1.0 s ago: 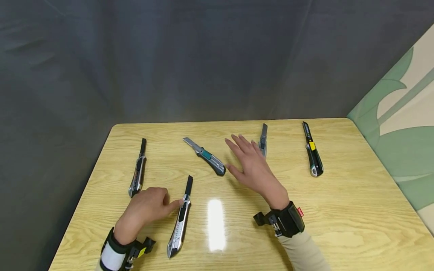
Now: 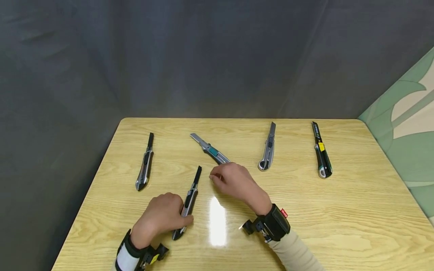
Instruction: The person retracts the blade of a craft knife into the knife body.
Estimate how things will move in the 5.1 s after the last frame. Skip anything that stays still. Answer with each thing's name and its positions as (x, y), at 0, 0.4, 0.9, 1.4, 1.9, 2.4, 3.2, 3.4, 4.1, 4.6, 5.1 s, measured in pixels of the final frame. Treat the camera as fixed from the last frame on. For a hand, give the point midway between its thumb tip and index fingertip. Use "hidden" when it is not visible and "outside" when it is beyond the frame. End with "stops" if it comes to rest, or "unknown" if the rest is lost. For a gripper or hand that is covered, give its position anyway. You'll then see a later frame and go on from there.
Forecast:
silver and black craft knife: (188, 206) (191, 181) (202, 159) (207, 156) (209, 150) (213, 150) (213, 151) (212, 151) (210, 149) (208, 149) (207, 147)
left hand: (188, 218) (190, 197) (204, 174) (215, 173) (217, 171) (220, 168) (221, 169) (219, 168) (218, 165) (217, 162) (214, 161)
right hand: (216, 178) (210, 170) (214, 149) (220, 141) (222, 131) (219, 133) (216, 135) (215, 136) (214, 136) (210, 138) (208, 141)

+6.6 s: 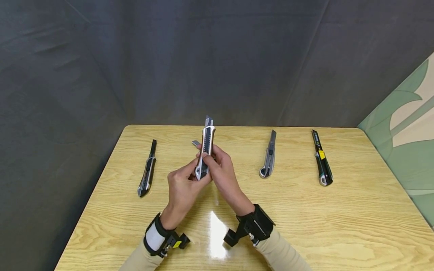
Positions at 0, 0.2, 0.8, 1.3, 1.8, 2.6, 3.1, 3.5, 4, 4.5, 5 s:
silver and black craft knife: (205, 150) (205, 150) (205, 150) (205, 150) (204, 148) (202, 146) (202, 149) (185, 152) (181, 158) (179, 164) (184, 174)
left hand: (212, 163) (212, 163) (212, 163) (213, 164) (211, 162) (209, 162) (208, 164) (194, 168) (189, 173) (188, 177) (191, 188)
right hand: (205, 150) (205, 150) (205, 150) (205, 151) (203, 149) (198, 150) (199, 150) (215, 145) (225, 143) stops

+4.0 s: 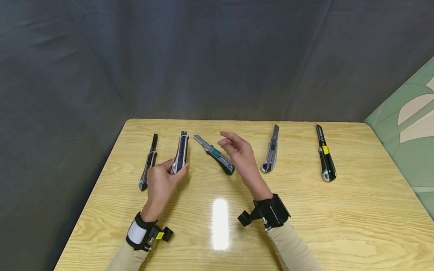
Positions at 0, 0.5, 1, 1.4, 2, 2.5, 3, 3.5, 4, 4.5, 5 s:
silver and black craft knife: (181, 153) (180, 159) (184, 169) (188, 179) (190, 182) (191, 187) stops
silver and black craft knife: (149, 164) (149, 164) (149, 164) (149, 164) (149, 164) (149, 164) (149, 164) (150, 164) (151, 163) (164, 157) (170, 151)
left hand: (189, 168) (189, 172) (192, 184) (194, 196) (194, 202) (187, 196) (151, 168) (156, 178) (159, 177) (168, 166) (176, 161)
right hand: (226, 138) (227, 139) (225, 140) (225, 141) (222, 143) (221, 143) (218, 143) (216, 144) (207, 146) (181, 151) (178, 136)

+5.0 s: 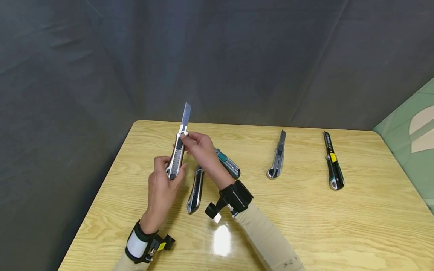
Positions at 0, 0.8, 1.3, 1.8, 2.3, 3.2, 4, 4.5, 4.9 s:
silver and black craft knife: (178, 151) (178, 140) stops
left hand: (183, 162) (190, 153) (190, 154) (189, 153) (187, 153) (185, 152) (186, 153) (186, 159) (187, 162)
right hand: (185, 137) (179, 122) (181, 124) (179, 125) (178, 125) (175, 130) (176, 131) stops

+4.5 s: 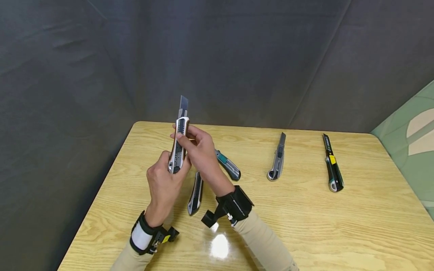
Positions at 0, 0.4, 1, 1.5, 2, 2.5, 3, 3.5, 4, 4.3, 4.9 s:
left hand: (187, 160) (188, 163) (187, 161) (186, 162) (183, 160) (185, 158) (184, 155) (184, 155) (187, 158) (187, 158) (180, 167)
right hand: (180, 131) (181, 131) (179, 132) (179, 134) (174, 139) (175, 141) (174, 143) (174, 145) (176, 145) (176, 145) (205, 140)

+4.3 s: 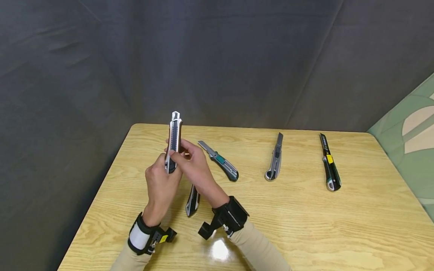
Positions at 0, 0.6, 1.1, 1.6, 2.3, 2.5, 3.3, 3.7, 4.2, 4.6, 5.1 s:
silver and black craft knife: (174, 143) (174, 151) (172, 168) (174, 177) (177, 180) (178, 181) (182, 176) stops
left hand: (185, 159) (178, 168) (171, 183) (173, 193) (175, 202) (174, 205) (177, 195) (194, 189) (197, 189) (200, 189) (220, 190)
right hand: (174, 147) (202, 141) (222, 141) (226, 144) (228, 145) (228, 145) (231, 149) (234, 151) (229, 159) (227, 165) (228, 168)

